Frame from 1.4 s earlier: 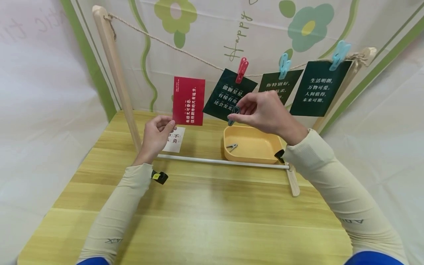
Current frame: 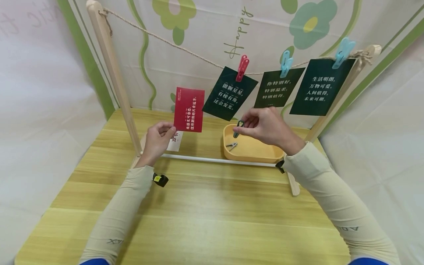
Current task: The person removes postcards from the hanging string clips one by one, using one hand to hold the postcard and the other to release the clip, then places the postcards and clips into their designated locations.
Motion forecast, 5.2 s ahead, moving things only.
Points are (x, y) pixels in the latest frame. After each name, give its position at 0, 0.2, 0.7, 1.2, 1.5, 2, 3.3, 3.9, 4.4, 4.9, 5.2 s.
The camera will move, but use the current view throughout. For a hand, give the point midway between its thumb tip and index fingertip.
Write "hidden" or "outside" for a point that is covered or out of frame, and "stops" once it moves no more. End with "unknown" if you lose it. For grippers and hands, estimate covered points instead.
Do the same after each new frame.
red postcard: (189, 110) (190, 111) (191, 115) (191, 118) (191, 120) (192, 124) (194, 130) (195, 133) (195, 135) stops
gray-green clip: (238, 129) (239, 130) (241, 133) (242, 136) (242, 137) (243, 139) (246, 143) (247, 144) stops
left hand: (174, 127) (174, 127) (176, 130) (176, 133) (176, 134) (178, 137) (181, 141) (183, 142) (184, 143) stops
right hand: (239, 129) (240, 130) (242, 132) (243, 135) (243, 137) (244, 138) (246, 142) (247, 143) stops

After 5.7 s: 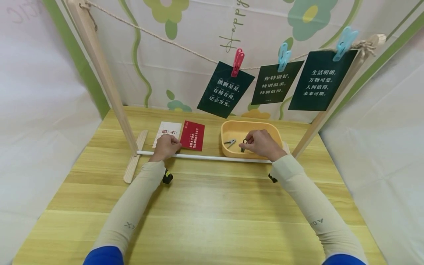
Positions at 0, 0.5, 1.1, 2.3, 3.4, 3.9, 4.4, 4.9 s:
left hand: (180, 145) (179, 146) (177, 146) (178, 142) (181, 137) (183, 135) (184, 133) (187, 131)
right hand: (243, 146) (242, 148) (241, 148) (241, 140) (245, 135) (247, 133) (247, 129) (249, 126)

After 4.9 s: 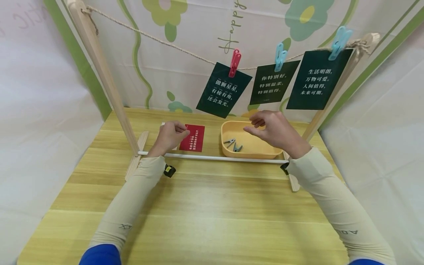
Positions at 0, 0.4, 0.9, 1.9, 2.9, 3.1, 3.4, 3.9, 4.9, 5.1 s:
left hand: (187, 131) (190, 128) (193, 123) (197, 111) (198, 110) (196, 109) stops
right hand: (248, 126) (250, 121) (252, 116) (252, 106) (247, 91) (246, 85) (244, 80) (242, 65) (236, 54) (234, 58)

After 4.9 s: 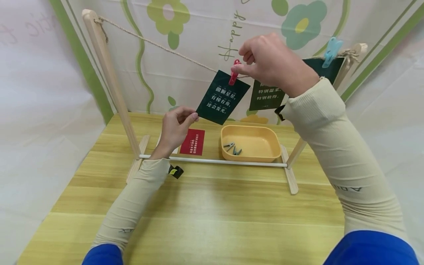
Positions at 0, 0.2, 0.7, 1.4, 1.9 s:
red clip: (235, 72) (234, 72) (234, 73) (235, 71) (239, 60)
right hand: (236, 61) (234, 65) (235, 65) (237, 60) (243, 50)

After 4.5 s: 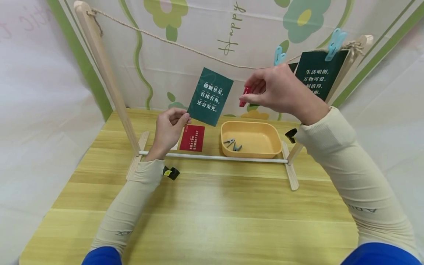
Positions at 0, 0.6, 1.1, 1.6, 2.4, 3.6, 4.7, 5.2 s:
dark green postcard: (210, 96) (209, 99) (206, 100) (204, 103) (201, 108) (193, 119) (184, 133) (178, 143)
red clip: (244, 96) (246, 110) (246, 118) (246, 123) (249, 130) (250, 134) (249, 139) (249, 140)
left hand: (188, 114) (186, 115) (184, 116) (183, 118) (180, 123) (173, 135) (165, 149) (159, 159)
right hand: (245, 96) (246, 110) (246, 118) (246, 123) (248, 130) (249, 135) (248, 140) (248, 140)

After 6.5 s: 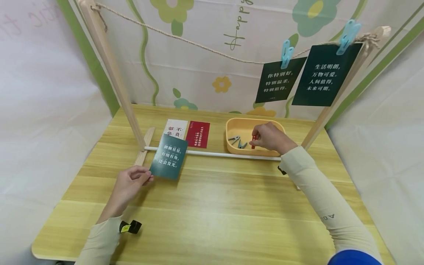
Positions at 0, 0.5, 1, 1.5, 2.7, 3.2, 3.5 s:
dark green postcard: (169, 157) (164, 164) (160, 170) (160, 173) (155, 173) stops
left hand: (148, 174) (144, 181) (141, 187) (139, 189) (133, 191) (132, 190) (132, 188)

